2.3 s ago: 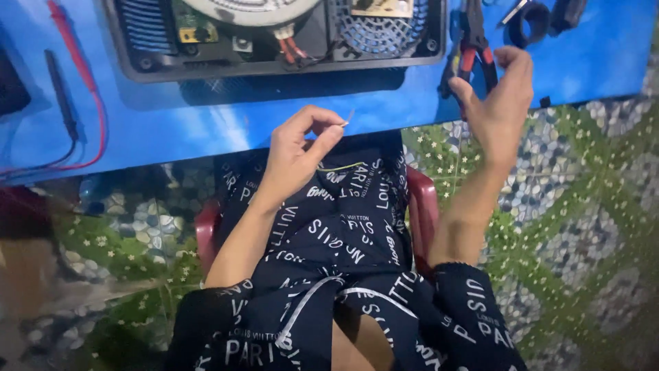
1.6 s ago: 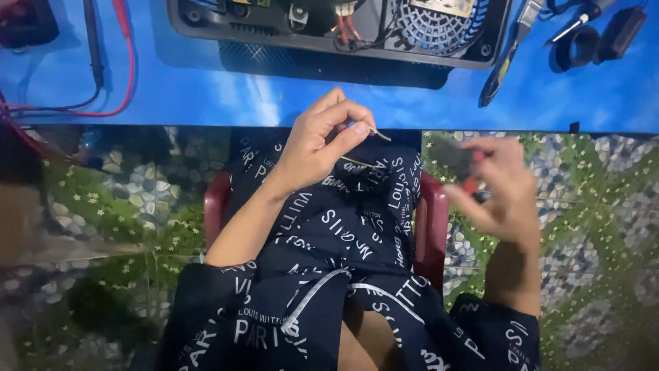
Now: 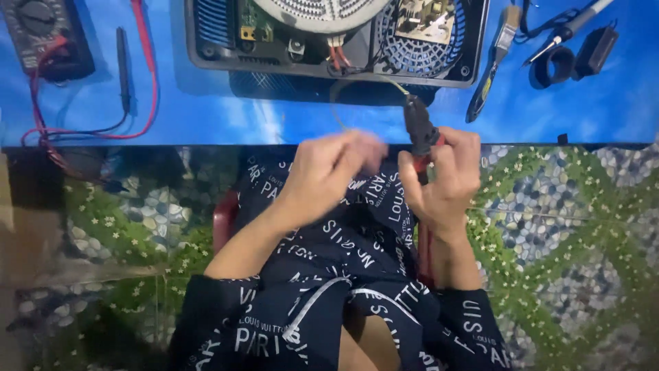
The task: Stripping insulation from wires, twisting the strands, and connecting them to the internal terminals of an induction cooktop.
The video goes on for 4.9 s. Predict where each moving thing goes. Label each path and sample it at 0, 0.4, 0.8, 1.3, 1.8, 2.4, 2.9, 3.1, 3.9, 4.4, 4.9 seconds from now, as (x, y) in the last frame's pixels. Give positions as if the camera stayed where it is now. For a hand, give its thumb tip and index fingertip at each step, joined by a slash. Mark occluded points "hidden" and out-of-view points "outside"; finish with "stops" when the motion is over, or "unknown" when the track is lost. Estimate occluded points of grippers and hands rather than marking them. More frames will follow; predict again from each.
red and black wire stripper pliers: (423, 139) (360, 132) (346, 114) (387, 106) (364, 115) (358, 77) (388, 103) (389, 121) (370, 149) (378, 150) (376, 148)
thin yellow-green wire: (355, 78) (349, 75) (338, 46) (388, 38) hidden hidden (370, 29) (373, 67) (306, 23) (316, 34) (315, 33)
left hand: (368, 150)/(368, 164) outside/(316, 27) unknown
right hand: (405, 152)/(424, 169) (355, 152)/(360, 151) (341, 135)/(341, 146) (377, 120)/(381, 139) (358, 132)/(362, 143) (344, 98)/(344, 120) (378, 128)/(371, 126) (391, 148)/(379, 153) (368, 172)/(356, 162) stops

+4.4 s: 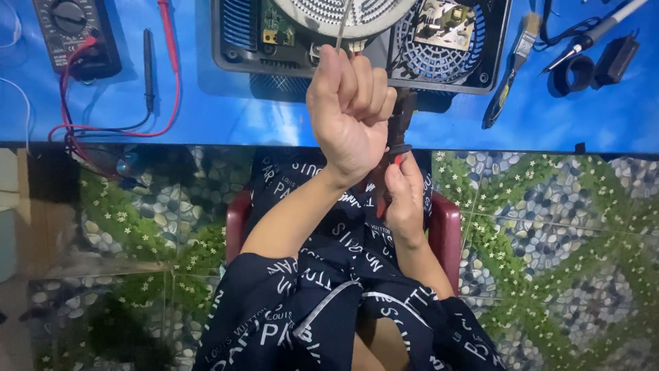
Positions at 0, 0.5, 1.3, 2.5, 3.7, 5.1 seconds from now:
red and black wire stripper pliers: (397, 146) (395, 145) (397, 142) (519, 70) (515, 62) (515, 62)
thin yellow-green wire: (342, 29) (340, 27) (343, 24) (355, 102) (353, 37) (331, 25)
left hand: (327, 54)/(342, 107) (326, 51)/(340, 106) (329, 39)/(338, 94) (298, 37)/(312, 56) (342, 44)/(335, 92) (310, 35)/(305, 84)
right hand: (392, 165)/(377, 163) (389, 167)/(376, 160) (398, 162)/(385, 174) (499, 89)/(509, 98) (383, 140)/(381, 143) (364, 145)/(364, 150)

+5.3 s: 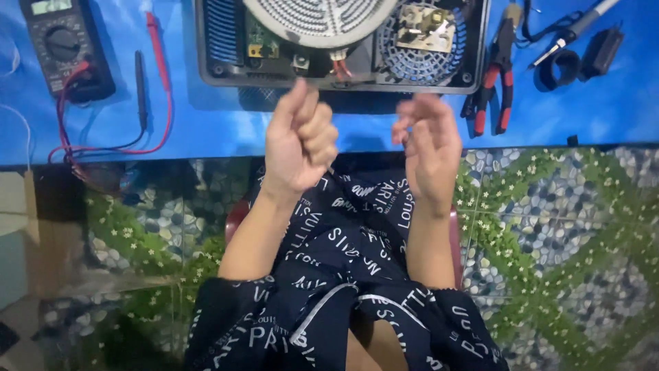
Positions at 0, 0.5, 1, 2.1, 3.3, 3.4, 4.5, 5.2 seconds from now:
red and black wire stripper pliers: (499, 62) (499, 62) (499, 62) (498, 65) (395, 169) (392, 168) (387, 173) (388, 173)
thin yellow-green wire: (335, 87) (358, 146) (353, 152) (346, 141) (280, 176) (281, 176) (274, 180) (271, 131)
left hand: (302, 85)/(294, 126) (287, 140)/(271, 170) (278, 147)/(278, 156) (360, 142)/(364, 138) (366, 142)/(371, 140) (369, 145)/(372, 144) (370, 149)/(369, 152) (366, 152)/(365, 153)
right hand: (414, 125)/(416, 105) (433, 122)/(431, 112) (435, 126)/(429, 122) (456, 100)/(494, 97) (387, 200)/(397, 200) (385, 200)/(395, 202) (376, 193)/(383, 207) (377, 192)/(386, 201)

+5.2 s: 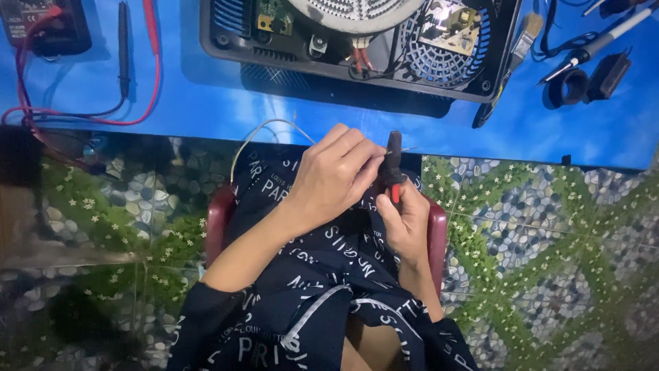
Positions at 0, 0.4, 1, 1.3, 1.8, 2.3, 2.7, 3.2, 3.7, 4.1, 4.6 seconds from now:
thin yellow-green wire: (278, 121) (286, 122) (282, 137) (283, 161) (268, 162) (278, 160) (270, 145) (268, 156) (267, 149) (269, 147) (260, 138)
left hand: (378, 155)/(377, 157) (383, 154)/(382, 153) (382, 153)/(382, 151) (384, 154)/(384, 153) (381, 153)/(379, 156) (379, 153)/(379, 158) (369, 153)/(368, 155) (366, 151)/(369, 154) (361, 149)/(364, 154) (360, 145)/(361, 154) (353, 144)/(364, 156)
right hand: (379, 195)/(386, 205) (381, 196)/(381, 209) (382, 202)/(381, 209) (382, 203)/(380, 214) (387, 209)/(379, 214) (400, 206)/(385, 208) (383, 205)/(376, 210) (389, 203)/(378, 210) (378, 201)/(374, 211) (385, 200)/(378, 205) (381, 203)/(374, 209)

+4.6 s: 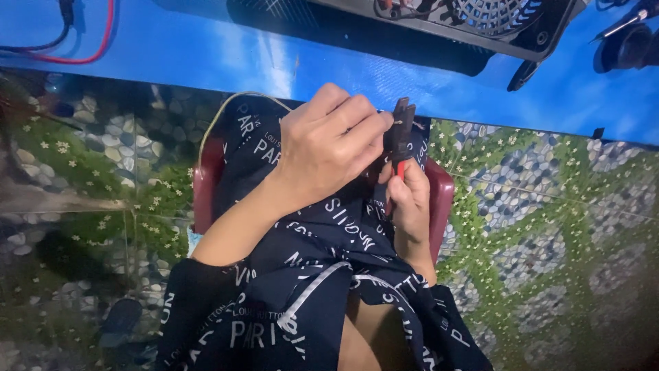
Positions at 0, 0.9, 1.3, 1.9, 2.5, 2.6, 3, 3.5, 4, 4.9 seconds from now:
red and black wire stripper pliers: (398, 153) (401, 149) (398, 148) (407, 159) (407, 155) (409, 153) (417, 146) (586, 37) (589, 15) (589, 15)
thin yellow-green wire: (252, 94) (261, 102) (268, 131) (282, 141) (278, 145) (280, 144) (276, 138) (257, 142) (275, 129) (249, 116)
left hand: (369, 107)/(382, 123) (387, 116)/(381, 122) (386, 113)/(381, 120) (396, 126)/(388, 137) (396, 126)/(388, 135) (397, 126)/(390, 135) (389, 129)/(397, 133) (381, 119)/(387, 118) (423, 114)/(424, 111) (378, 82)/(390, 81)
right hand: (393, 177)/(382, 180) (397, 171)/(379, 168) (405, 169)/(372, 151) (398, 186)/(380, 184) (393, 174)/(379, 187) (396, 175)/(380, 183) (414, 172)/(403, 148) (554, 51)/(564, 66) (516, 91)/(558, 66) (443, 114)/(443, 118)

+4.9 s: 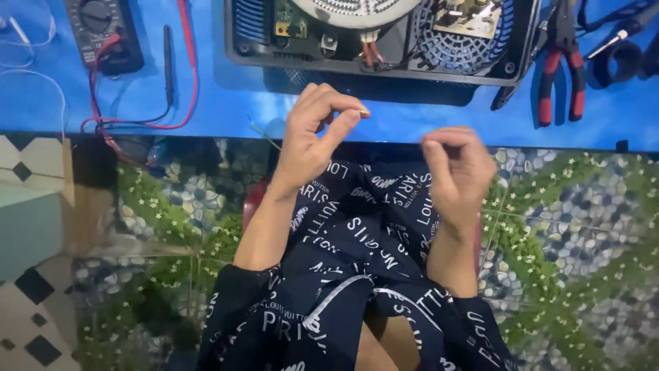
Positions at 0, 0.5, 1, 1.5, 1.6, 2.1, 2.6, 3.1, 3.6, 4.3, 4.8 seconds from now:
thin yellow-green wire: (274, 144) (378, 122) (287, 158) (305, 164) (300, 168) (402, 195) (521, 176) (424, 181) (429, 84) (465, 68) (401, 62)
left hand: (363, 113)/(373, 112) (376, 128)/(384, 120) (387, 147)/(392, 144) (415, 164)/(416, 160) (410, 170)/(408, 163) (326, 162)/(329, 160) (393, 222)/(410, 204) (382, 166)/(400, 159) (381, 61)/(382, 46) (380, 40)/(373, 48) (366, 60)/(358, 51)
right hand: (432, 137)/(434, 140) (491, 92)/(499, 87) (400, 139)/(402, 140) (418, 171)/(427, 151) (416, 168)/(421, 161) (559, 159)/(559, 165) (559, 178)/(560, 180) (486, 152)/(509, 136) (433, 93)/(430, 92) (473, 73)/(477, 65) (440, 38)/(414, 54)

